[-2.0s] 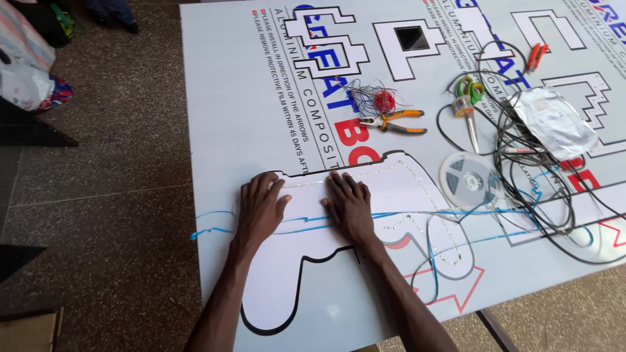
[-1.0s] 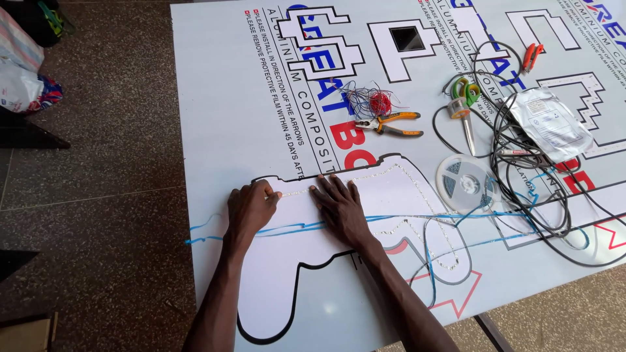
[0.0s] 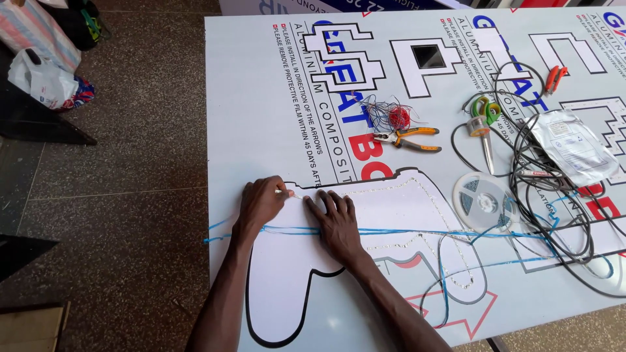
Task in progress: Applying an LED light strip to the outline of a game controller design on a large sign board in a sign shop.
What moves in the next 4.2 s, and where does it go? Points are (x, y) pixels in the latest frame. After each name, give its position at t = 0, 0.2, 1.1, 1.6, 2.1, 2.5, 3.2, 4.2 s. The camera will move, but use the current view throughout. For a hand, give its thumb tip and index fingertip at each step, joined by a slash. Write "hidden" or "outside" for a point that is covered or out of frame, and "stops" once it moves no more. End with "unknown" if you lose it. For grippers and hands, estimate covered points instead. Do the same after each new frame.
white LED strip with blue peel-off backing: (297, 197) (295, 193) (281, 193) (277, 193) (279, 191) (282, 193) (278, 192) (276, 193)
left hand: (287, 192)/(285, 194) (285, 191)/(282, 189) (271, 189)/(274, 188) (269, 199)/(272, 191) (266, 198)/(272, 192) (268, 196)/(272, 189) (267, 187)/(270, 187) (270, 194)/(273, 193)
right hand: (326, 219)/(306, 199) (325, 219)/(304, 200) (302, 211)/(290, 197) (284, 198)/(281, 186) (303, 199)/(295, 188) (302, 200)/(292, 184) (289, 197)/(287, 196) (292, 199)/(288, 196)

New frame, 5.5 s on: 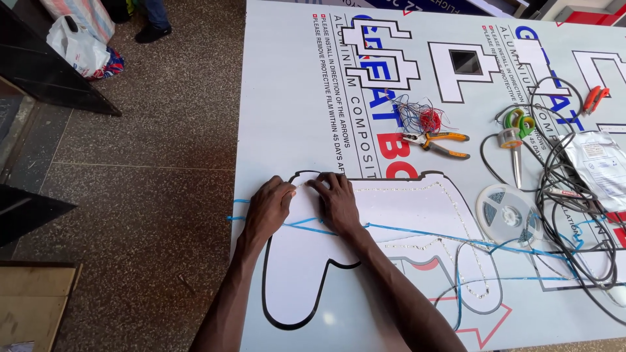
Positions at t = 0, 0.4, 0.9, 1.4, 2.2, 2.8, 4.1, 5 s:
white LED strip with blue peel-off backing: (301, 186) (299, 189) (300, 192) (293, 199) (289, 211) (290, 216) (301, 306) (280, 245)
left hand: (291, 192)/(294, 194) (292, 202)/(298, 199) (291, 212)/(296, 202) (281, 224)/(286, 209) (281, 239)/(285, 223) (283, 244)/(288, 228) outside (279, 221)/(283, 220)
right hand: (324, 195)/(308, 186) (325, 196)/(307, 186) (324, 195)/(306, 190) (320, 200)/(300, 193) (315, 212)/(294, 199) (313, 216)/(292, 205) (311, 313)/(301, 303) (281, 279)/(285, 271)

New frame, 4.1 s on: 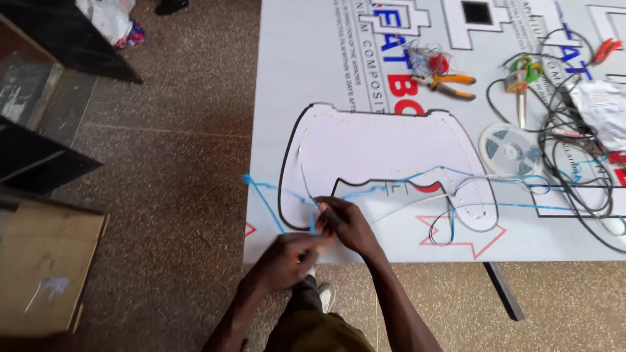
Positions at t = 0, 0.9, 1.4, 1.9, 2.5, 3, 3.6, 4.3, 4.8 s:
white LED strip with blue peel-off backing: (313, 198) (294, 161) (295, 162) (293, 167) (290, 188) (299, 200) (286, 195) (286, 202) (285, 194)
left hand: (319, 248)/(331, 240) (294, 137)/(297, 139) (299, 136)/(301, 132) (297, 149)/(302, 134) (290, 174)/(293, 151) (296, 255)/(298, 253) (269, 181)/(287, 173) (272, 200)/(289, 181) (277, 171)/(293, 155)
right hand: (321, 205)/(313, 204) (294, 191)/(298, 185) (294, 195)/(294, 185) (288, 193)/(289, 189) (283, 204)/(298, 193) (300, 216)/(301, 208) (286, 231)/(287, 217) (287, 231)/(289, 214) (291, 228)/(289, 215)

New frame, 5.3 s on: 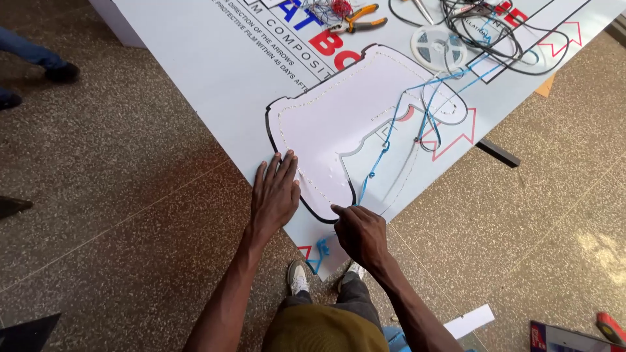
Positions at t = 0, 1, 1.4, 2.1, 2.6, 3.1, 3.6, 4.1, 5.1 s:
white LED strip with blue peel-off backing: (315, 191) (314, 183) (313, 194) (324, 210) (331, 216) (357, 204) (307, 183) (326, 208) (336, 212)
left hand: (296, 183)/(297, 159) (295, 182)/(294, 152) (295, 181)/(296, 160) (314, 216)/(321, 199) (318, 213)/(325, 204) (329, 207)/(328, 207) (315, 205)/(323, 187) (323, 211)/(325, 188) (328, 209)/(329, 211)
right hand: (341, 218)/(332, 210) (339, 219)/(331, 206) (336, 231)/(328, 220) (338, 232)/(330, 221) (346, 227)/(343, 225) (450, 208)/(447, 204) (325, 207)/(321, 189) (339, 213)/(334, 213) (341, 213)/(340, 207)

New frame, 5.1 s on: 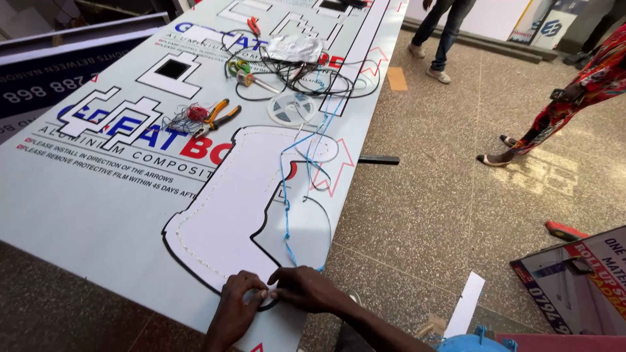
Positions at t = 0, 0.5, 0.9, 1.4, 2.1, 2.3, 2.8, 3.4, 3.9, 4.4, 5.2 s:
white LED strip with blue peel-off backing: (270, 291) (267, 289) (271, 288) (274, 282) (275, 277) (274, 276) (272, 270) (267, 264) (264, 264) (262, 262) (257, 261)
left hand: (263, 292)/(265, 293) (252, 305)/(255, 288) (262, 309)/(260, 290) (270, 310)/(262, 290) (276, 307)/(269, 284) (272, 301)/(268, 285) (272, 280)/(270, 283) (270, 277)/(264, 271) (272, 273)/(261, 267) (272, 272)/(263, 271) (258, 263)/(238, 263)
right hand: (270, 292)/(270, 285) (279, 290)/(282, 290) (284, 286)/(287, 283) (283, 275)/(288, 274) (280, 270)/(282, 267) (279, 265)/(278, 263) (276, 260)/(271, 261) (266, 249)/(262, 253) (262, 251)/(258, 256) (253, 248)/(250, 254) (254, 257)/(248, 250)

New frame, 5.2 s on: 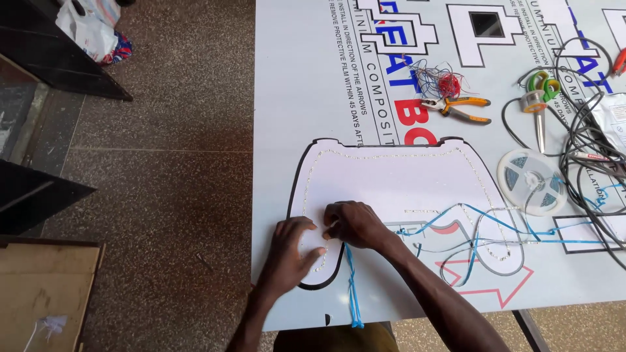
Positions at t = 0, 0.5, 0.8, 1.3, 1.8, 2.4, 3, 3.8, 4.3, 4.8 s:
white LED strip with blue peel-off backing: (326, 244) (336, 213) (346, 208) (345, 213) (334, 213) (336, 215) (339, 215) (345, 217) (352, 216) (343, 208)
left hand: (324, 250)/(315, 230) (331, 227)/(328, 224) (332, 226)/(331, 223) (329, 225)/(339, 222) (332, 230)/(334, 219) (331, 223)/(329, 216) (330, 220)/(338, 214) (319, 216)/(329, 221) (335, 231)/(342, 220) (333, 227)/(337, 212)
right hand: (329, 236)/(333, 226) (343, 199)/(342, 196) (362, 194)/(353, 192) (352, 218)/(351, 178) (343, 220)/(327, 203) (348, 215)/(339, 212) (348, 219)/(343, 218) (368, 225)/(359, 220) (369, 216)/(361, 215) (374, 199)/(350, 197)

